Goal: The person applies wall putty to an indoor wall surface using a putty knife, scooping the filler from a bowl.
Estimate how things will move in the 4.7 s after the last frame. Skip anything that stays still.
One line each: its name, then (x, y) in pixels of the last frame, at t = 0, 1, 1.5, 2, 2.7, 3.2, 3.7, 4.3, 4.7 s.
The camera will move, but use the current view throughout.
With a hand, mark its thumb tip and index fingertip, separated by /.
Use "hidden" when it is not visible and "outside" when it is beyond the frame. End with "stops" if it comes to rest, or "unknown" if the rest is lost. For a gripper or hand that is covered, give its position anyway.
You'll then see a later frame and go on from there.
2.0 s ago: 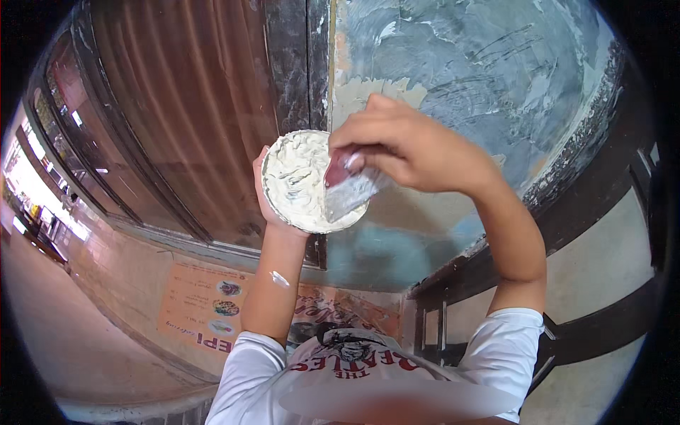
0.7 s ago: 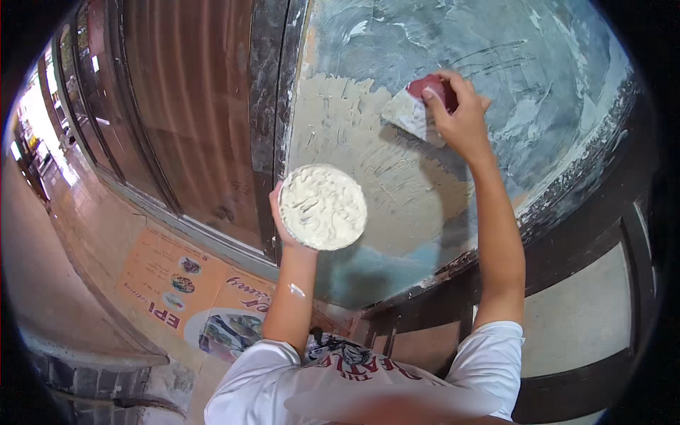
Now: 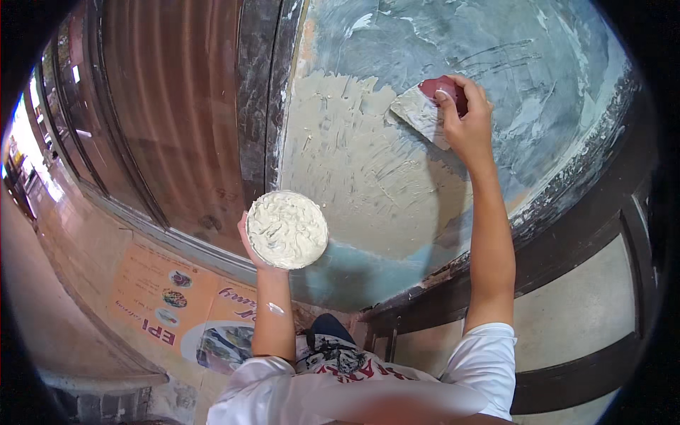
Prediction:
round bowl of white putty: (287, 229) (286, 232) (294, 234) (292, 234) (301, 184) (301, 184) (300, 187) (308, 193) (303, 199)
red putty knife: (428, 108) (421, 115) (418, 114) (418, 117) (386, 182) (380, 192) (368, 193) (377, 178) (422, 131)
left hand: (241, 214)/(266, 197) (242, 216)/(269, 199) (250, 216)/(279, 199) (250, 215)/(280, 200) (246, 156)/(287, 134) (246, 152)/(289, 131) (243, 156)/(287, 136) (252, 161)/(297, 143) (250, 170)/(292, 152)
right hand: (438, 95)/(444, 79) (433, 102)/(439, 86) (430, 101)/(439, 85) (430, 107)/(440, 91) (407, 204)/(394, 196) (391, 231)/(377, 221) (380, 231)/(374, 220) (406, 198)/(399, 184) (440, 127)/(445, 111)

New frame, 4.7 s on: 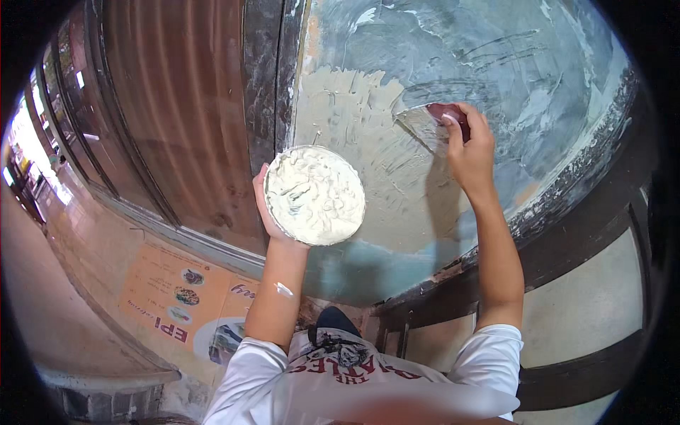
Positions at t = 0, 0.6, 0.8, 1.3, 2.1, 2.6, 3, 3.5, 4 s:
round bowl of white putty: (313, 195) (311, 192) (309, 191) (308, 193) (301, 197) (298, 198) stops
red putty knife: (430, 124) (427, 123) (424, 124) (430, 117) (430, 111) (441, 105) (440, 104) (440, 110) (436, 126)
left hand: (259, 167)/(301, 148) (259, 165)/(297, 148) (257, 166)/(296, 148) (258, 168)/(296, 151) (247, 173)/(283, 153) unknown
right hand: (449, 121)/(453, 105) (443, 113)/(447, 99) (444, 114)/(447, 99) (448, 108)/(451, 94) (447, 101)/(452, 89) (455, 100)/(459, 91) (458, 96)/(463, 88) (457, 100)/(464, 89) (454, 110)/(460, 97)

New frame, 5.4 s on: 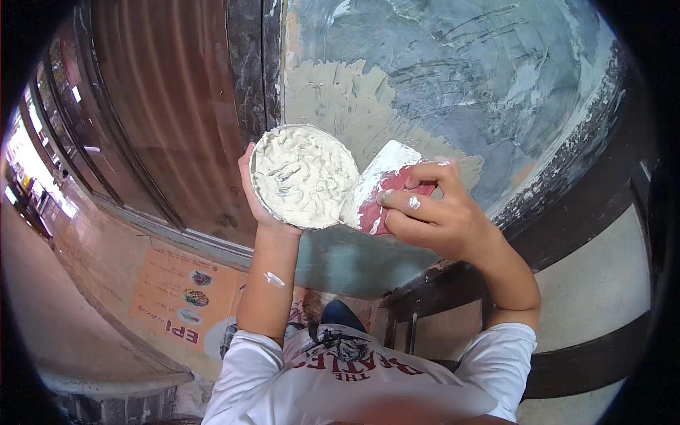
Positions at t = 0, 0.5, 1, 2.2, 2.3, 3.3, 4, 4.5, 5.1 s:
round bowl of white putty: (305, 176) (307, 180) (320, 198) (346, 218) (348, 220) (315, 206) (311, 207) stops
red putty knife: (380, 187) (382, 172) (384, 151) (372, 154) (372, 152) (427, 110) (429, 100) (420, 110) (431, 107)
left hand: (249, 148)/(291, 125) (252, 149)/(292, 130) (262, 158)/(319, 139) (295, 175)/(341, 162) (297, 176)/(344, 164) (262, 175)/(302, 159) (257, 176)/(296, 158) (254, 177)/(291, 161) (253, 176)/(289, 158)
right hand: (399, 225)/(389, 218) (407, 198)/(400, 185) (424, 174)/(411, 153) (400, 174)/(393, 160) (402, 172)/(396, 158) (446, 103)/(447, 87) (446, 92)/(446, 77) (441, 98)/(444, 83) (448, 100)/(449, 86)

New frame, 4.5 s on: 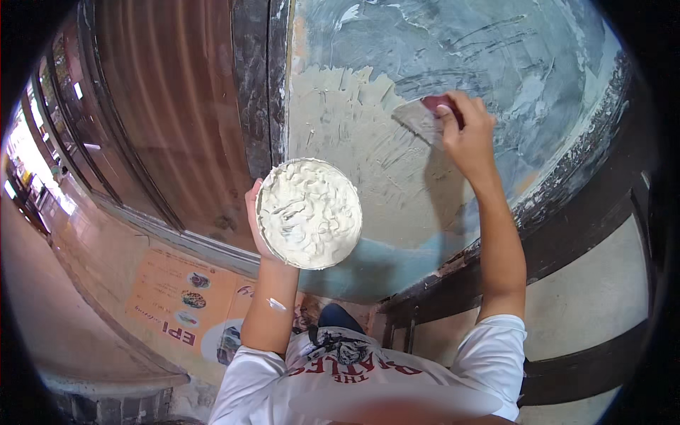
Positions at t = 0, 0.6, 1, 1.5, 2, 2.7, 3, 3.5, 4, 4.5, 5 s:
round bowl of white putty: (308, 214) (309, 212) (308, 212) (305, 214) (301, 215) (297, 214) stops
red putty knife: (425, 118) (436, 115) (434, 109) (444, 106) (429, 122) (434, 113) (442, 109) (429, 123) (438, 116) (445, 109) (439, 119)
left hand: (256, 182)/(293, 167) (254, 181)/(292, 164) (254, 182)/(292, 165) (251, 183)/(287, 167) (246, 185)/(281, 168) (243, 185)/(279, 167) (242, 184)/(276, 168) (242, 188)/(274, 170) (239, 188)/(273, 170) (240, 187)/(271, 169) (239, 187)/(267, 170)
right hand: (447, 106)/(450, 91) (453, 109)/(454, 94) (450, 104)/(452, 89) (459, 97)/(462, 85) (449, 106)/(453, 94) (451, 101)/(455, 89) (457, 98)/(462, 86) (447, 107)/(450, 95) (454, 104)/(458, 90) (459, 98)/(463, 86) (457, 105)/(462, 91)

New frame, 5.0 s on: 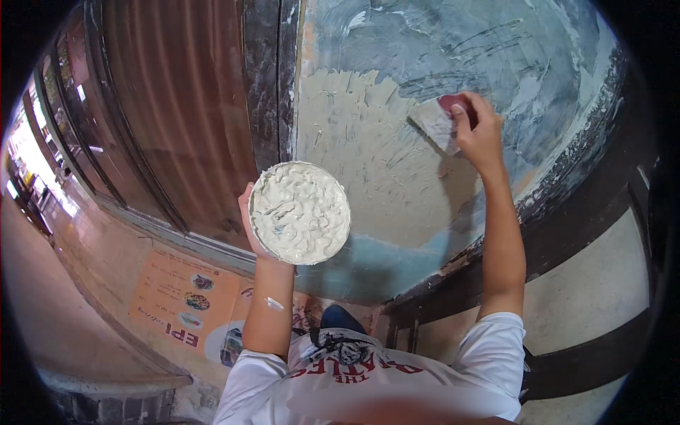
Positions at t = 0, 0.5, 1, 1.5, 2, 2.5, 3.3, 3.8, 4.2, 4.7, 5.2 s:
round bowl of white putty: (300, 212) (302, 213) (324, 218) (321, 229) (316, 216) (340, 224) (359, 247) (331, 225) (326, 227) (333, 233) (327, 224)
red putty knife: (440, 120) (450, 112) (403, 180) (414, 178) (394, 228) (413, 245) (430, 254) (399, 239) (395, 232) (444, 142) (437, 123)
left hand: (245, 187)/(272, 170) (247, 187)/(281, 170) (270, 188)/(310, 172) (272, 197)/(311, 183) (267, 189)/(303, 174) (288, 198)/(329, 184) (308, 222)/(344, 208) (284, 197)/(322, 186) (279, 198)/(318, 186) (284, 213)/(320, 194) (279, 207)/(317, 186)
right hand: (457, 105)/(462, 92) (467, 99)/(472, 85) (413, 149)/(408, 143) (432, 167)/(431, 161) (414, 250)/(404, 241) (426, 272)/(418, 262) (441, 277)/(438, 270) (413, 263)/(409, 253) (411, 236)/(413, 226) (462, 135)/(467, 120) (451, 116)/(458, 102)

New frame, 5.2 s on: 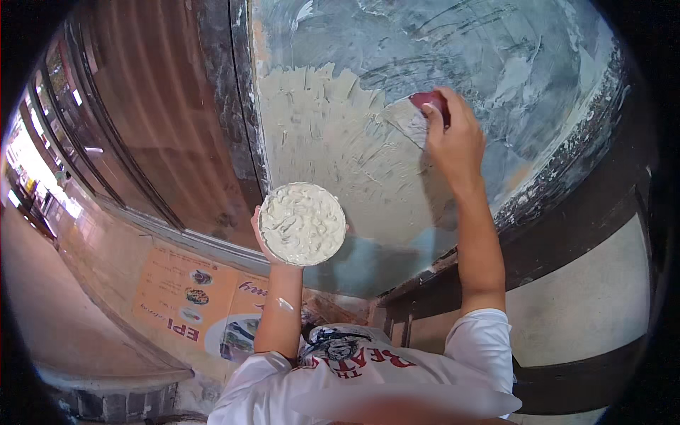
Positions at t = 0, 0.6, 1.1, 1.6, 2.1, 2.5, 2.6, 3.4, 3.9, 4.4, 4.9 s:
round bowl of white putty: (302, 224) (299, 214) (297, 216) (293, 218) (291, 220) (290, 222) (292, 221) (294, 217) (292, 198) stops
red putty knife: (413, 116) (406, 121) (419, 107) (425, 114) (411, 121) (415, 111) (400, 120) (434, 100) (381, 179) (373, 189) (378, 188)
left hand: (254, 209)/(290, 186) (256, 198)/(287, 179) (250, 200)/(282, 181) (249, 201)/(280, 182) (248, 204)/(278, 185) (246, 206)/(275, 187) (247, 206)/(275, 187) (248, 198)/(279, 179) (237, 172)/(274, 151) (241, 169)/(279, 148) (244, 170)/(281, 149)
right hand: (429, 107)/(437, 92) (424, 112)/(430, 96) (434, 99)/(443, 83) (445, 100)/(453, 86) (433, 104)/(440, 89) (436, 96)/(445, 82) (421, 104)/(430, 90) (455, 87)/(463, 77) (406, 205)/(394, 192) (389, 221)/(381, 215) (398, 212)/(389, 202)

